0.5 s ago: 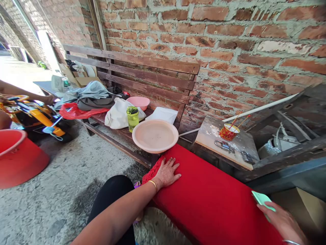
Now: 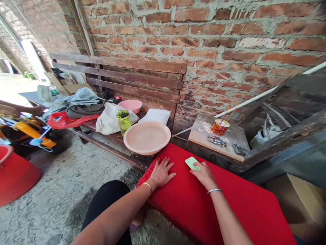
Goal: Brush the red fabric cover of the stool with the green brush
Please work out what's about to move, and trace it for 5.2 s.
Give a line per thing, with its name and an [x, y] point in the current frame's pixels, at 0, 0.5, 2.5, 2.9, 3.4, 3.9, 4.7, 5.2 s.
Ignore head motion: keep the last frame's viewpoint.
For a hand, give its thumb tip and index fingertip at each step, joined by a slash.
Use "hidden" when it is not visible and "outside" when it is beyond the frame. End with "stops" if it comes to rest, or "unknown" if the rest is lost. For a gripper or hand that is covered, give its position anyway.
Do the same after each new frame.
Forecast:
green brush: [193, 164] [279, 213] [285, 224] [248, 209] [243, 203] [300, 241] hidden hidden
right hand: [193, 171]/[194, 166] [270, 208]/[275, 210] [279, 226]/[278, 225] [248, 217]/[247, 210] [243, 211]/[243, 204] [289, 237]/[294, 238] unknown

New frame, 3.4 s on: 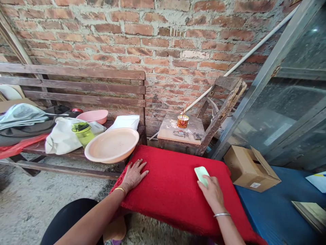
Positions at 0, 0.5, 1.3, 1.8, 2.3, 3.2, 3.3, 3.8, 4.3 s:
green brush: [202, 176] [236, 186] hidden hidden [166, 162] [139, 168] [153, 169] [140, 173] hidden
left hand: [147, 171]/[146, 163] [147, 171]/[146, 163] [149, 171]/[147, 162] [146, 169]/[145, 162] [124, 178]/[128, 178] [124, 175]/[130, 175] [124, 177]/[129, 178] [120, 175]/[125, 174] [116, 176]/[124, 174]
right hand: [202, 181]/[203, 177] [229, 187]/[234, 187] unknown

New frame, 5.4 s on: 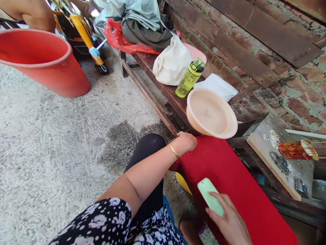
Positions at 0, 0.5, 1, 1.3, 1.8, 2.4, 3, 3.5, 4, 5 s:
green brush: [211, 197] [189, 169] [230, 213] [197, 163] [218, 184] [241, 235] outside [203, 165] [233, 187] [233, 179]
left hand: [191, 142]/[193, 142] [190, 142]/[191, 143] [191, 142]/[191, 142] [193, 144]/[191, 143] [191, 144]/[190, 142] [190, 146]/[190, 144] [191, 148]/[190, 145] [190, 143]/[189, 141] [190, 146]/[189, 142] [192, 150]/[193, 144]
right hand: [210, 205]/[207, 194] [191, 181]/[189, 169] [221, 211]/[221, 200] [198, 175]/[197, 165] [217, 195]/[216, 184] [239, 244]/[235, 228] outside [206, 178]/[204, 167] [232, 198]/[230, 188] [233, 189]/[231, 179]

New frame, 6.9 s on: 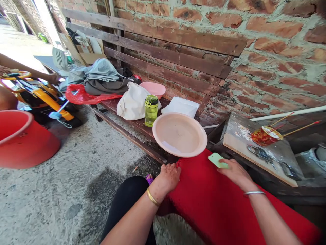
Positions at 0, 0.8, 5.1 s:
green brush: [218, 161] [241, 198] hidden
right hand: [219, 168]/[218, 162] [243, 207]/[242, 198] unknown

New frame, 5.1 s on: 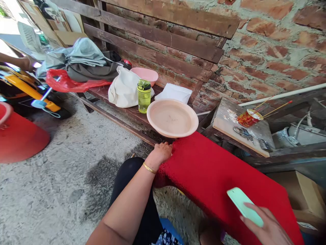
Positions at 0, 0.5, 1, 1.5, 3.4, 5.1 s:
green brush: hidden [211, 173] [214, 188] hidden [259, 194] [249, 221]

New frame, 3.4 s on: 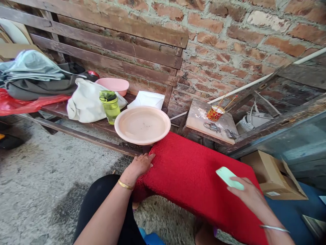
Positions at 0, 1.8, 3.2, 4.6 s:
green brush: [230, 178] [225, 206] [195, 191] [153, 167]
left hand: [150, 165]/[154, 156] [151, 164]/[153, 156] [143, 157]/[143, 154] [143, 155]/[144, 152]
right hand: [230, 185]/[229, 179] [228, 218]/[223, 207] [197, 200]/[194, 192] [156, 176]/[154, 168]

